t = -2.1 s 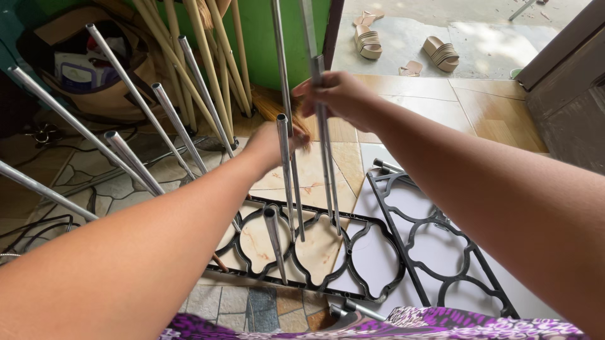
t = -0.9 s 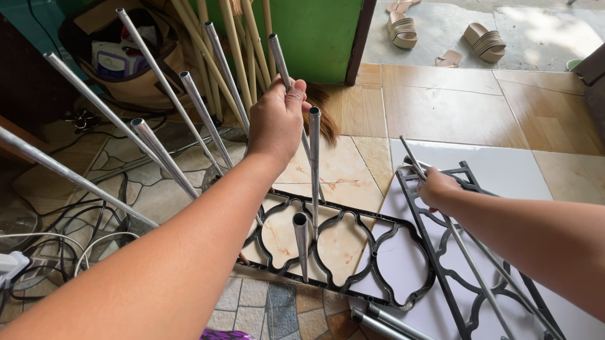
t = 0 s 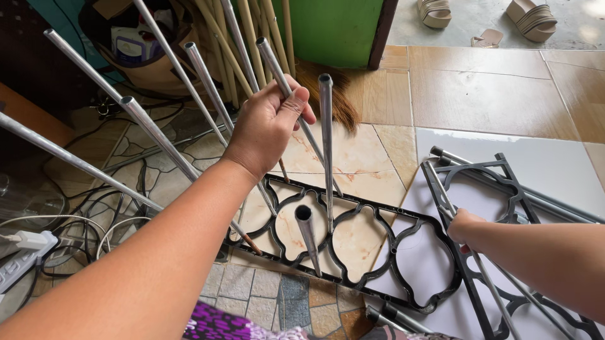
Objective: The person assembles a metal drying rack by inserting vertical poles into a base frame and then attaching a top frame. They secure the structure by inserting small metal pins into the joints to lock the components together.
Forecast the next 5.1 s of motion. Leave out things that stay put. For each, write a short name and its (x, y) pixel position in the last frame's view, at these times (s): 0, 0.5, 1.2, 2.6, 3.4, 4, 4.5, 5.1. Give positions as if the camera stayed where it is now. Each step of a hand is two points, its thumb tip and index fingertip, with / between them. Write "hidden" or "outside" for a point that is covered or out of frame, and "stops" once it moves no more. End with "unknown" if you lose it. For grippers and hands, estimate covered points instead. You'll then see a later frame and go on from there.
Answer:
black rack base frame with upright poles: (326, 236) (326, 236) (326, 236) (326, 236) (326, 236) (332, 215) (281, 197) (251, 203)
silver metal pole: (301, 118) (343, 111) (346, 105) (357, 111) (357, 111) (357, 111) (283, 102) (239, 70)
silver metal pole: (471, 250) (437, 260) (437, 260) (407, 260) (420, 251) (458, 259) (397, 228) (335, 115)
silver metal pole: (496, 267) (489, 235) stops
left hand: (305, 92)/(304, 114) (355, 76)/(354, 90) (375, 23)/(363, 83) (344, 139)/(354, 105) (317, 270)/(312, 256) (338, 263)/(328, 263) (277, 228)/(273, 228) (356, 123)/(353, 109)
right hand: (457, 230)/(458, 224) (418, 207)/(424, 172) (332, 118)/(335, 118) (401, 234)/(411, 222) (410, 238)/(424, 238) (450, 253)/(457, 264) (388, 224)/(388, 230) (332, 171)/(330, 170)

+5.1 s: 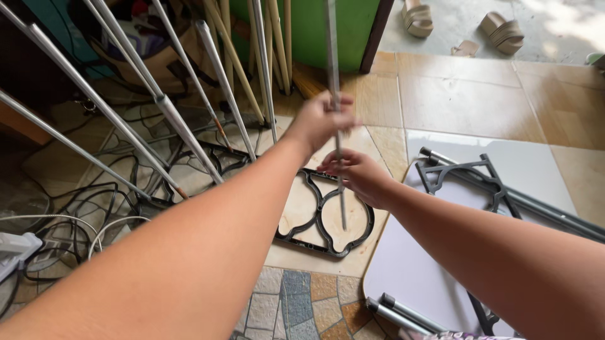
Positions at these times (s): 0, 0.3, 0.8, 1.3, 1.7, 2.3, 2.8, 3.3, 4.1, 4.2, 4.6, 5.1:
silver metal pole: (337, 113) (325, 146) (309, 166) (333, 94) (341, 85) (340, 81) (340, 82) (337, 86) (351, 74) (352, 81) (342, 77) (336, 118)
left hand: (356, 120)/(352, 108) (365, 68)/(347, 116) (338, 85)/(328, 138) (366, 17)/(349, 69) (371, 17)/(357, 67) (370, 21)/(352, 71) (367, 19)/(352, 69) (361, 20)/(348, 70) outside/(376, 41) outside/(376, 40) (371, 14)/(356, 69) (368, 44)/(361, 103)
right hand: (330, 168)/(328, 167) (312, 174)/(308, 173) (308, 189)/(308, 190) (324, 123)/(323, 127) (328, 121)/(331, 127) (326, 124)/(329, 128) (327, 123)/(330, 127) (324, 125)/(327, 128) (331, 96)/(333, 99) (332, 96)/(334, 100) (324, 108)/(327, 108) (324, 109)/(332, 86)

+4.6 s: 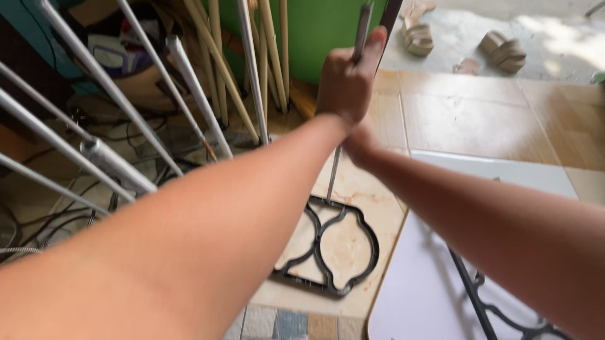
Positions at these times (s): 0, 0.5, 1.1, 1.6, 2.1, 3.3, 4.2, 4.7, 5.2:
silver metal pole: (348, 104) (341, 150) (347, 137) (357, 109) (358, 106) (352, 112) stops
silver metal pole: hidden hidden hidden hidden hidden (496, 250) (323, 150) (308, 158) (304, 158)
left hand: (380, 35)/(362, 92) (378, 70)/(368, 131) (385, 47)/(371, 94) (393, 19)/(374, 77) unknown
right hand: (326, 126)/(329, 125) (326, 128)/(335, 103) (323, 131)/(328, 111) (335, 112)/(341, 116) (346, 93)/(345, 95) (465, 242)/(465, 227) (300, 127)/(304, 127) (284, 125)/(290, 121) (277, 128)/(285, 123)

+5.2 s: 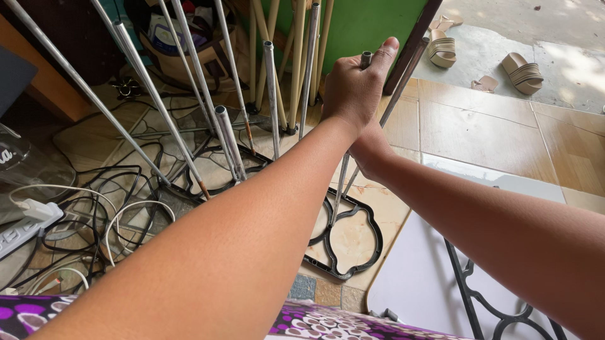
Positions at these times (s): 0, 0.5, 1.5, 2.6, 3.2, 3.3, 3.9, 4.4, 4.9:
silver metal pole: (350, 140) (344, 142) (341, 144) (358, 160) (361, 155) (360, 159) (360, 167) (369, 140) (369, 140)
left hand: (394, 42)/(379, 90) (379, 44)/(365, 93) (374, 43)/(364, 95) (428, 63)/(406, 107) (410, 64)/(392, 117) (414, 60)/(394, 113) (420, 78)/(394, 125) (331, 195)/(331, 195) (299, 242)/(300, 241)
right hand: (322, 118)/(327, 115) (318, 126)/(323, 121) (320, 127)/(324, 123) (337, 146)/(343, 137) (337, 150)/(345, 133) (336, 150)/(343, 131) (335, 152)/(343, 132) (350, 218)/(363, 209) (342, 283)/(349, 276)

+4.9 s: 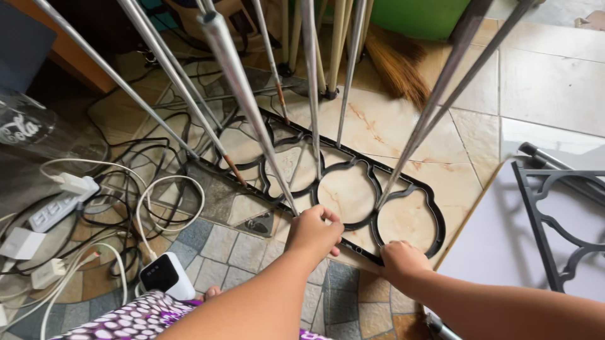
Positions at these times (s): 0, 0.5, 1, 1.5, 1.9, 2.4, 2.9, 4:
black rack base frame with upright poles: (317, 184) (370, 189) (375, 183) (375, 184) (375, 183) (372, 180) (376, 159) (376, 159)
silver metal pole: (352, 66) (403, 77) (424, 69) (422, 74) (428, 73) (422, 76) (394, 0) (394, 0)
silver metal pole: (460, 85) (502, 88) (528, 79) (530, 85) (535, 81) (525, 85) (518, 43) (518, 43)
silver metal pole: (430, 104) (504, 107) (537, 120) (545, 119) (534, 97) (541, 137) (437, 92) (437, 92)
silver metal pole: hidden (215, 100) (215, 100) (215, 100) (215, 100) (215, 100) (215, 100) (244, 107)
left hand: (335, 227)/(335, 225) (392, 221)/(398, 212) (405, 236)/(409, 235) (387, 228)/(392, 228) (406, 197)/(384, 199) (395, 195)/(393, 198) (280, 226)/(281, 230) (228, 115)/(229, 110)
right hand: (381, 272)/(389, 264) (461, 255)/(461, 255) (455, 172)/(457, 174) (463, 175)/(462, 178) (454, 168)/(455, 172) (461, 177)/(460, 178) (352, 244)/(349, 243) (249, 145)/(252, 124)

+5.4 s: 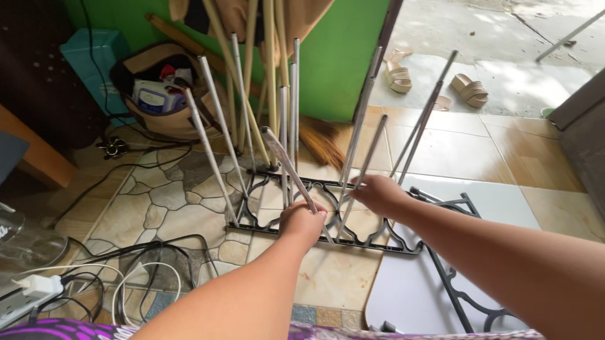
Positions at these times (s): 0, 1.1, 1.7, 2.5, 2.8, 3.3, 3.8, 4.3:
silver metal pole: (359, 179) (334, 198) (339, 195) (337, 196) (337, 196) (335, 198) (363, 207) (368, 207)
left hand: (324, 217)/(323, 216) (344, 224)/(340, 225) (344, 224)/(342, 226) (343, 227)/(342, 229) (342, 224)/(342, 224) (341, 228)/(341, 228) (374, 216)/(368, 220) (383, 218)/(375, 222)
right hand: (351, 197)/(358, 194) (333, 204)/(327, 200) (338, 202)/(334, 200) (336, 206)/(334, 203) (337, 204)/(334, 201) (334, 206)/(333, 202) (352, 159)/(361, 196) (365, 160)/(363, 195)

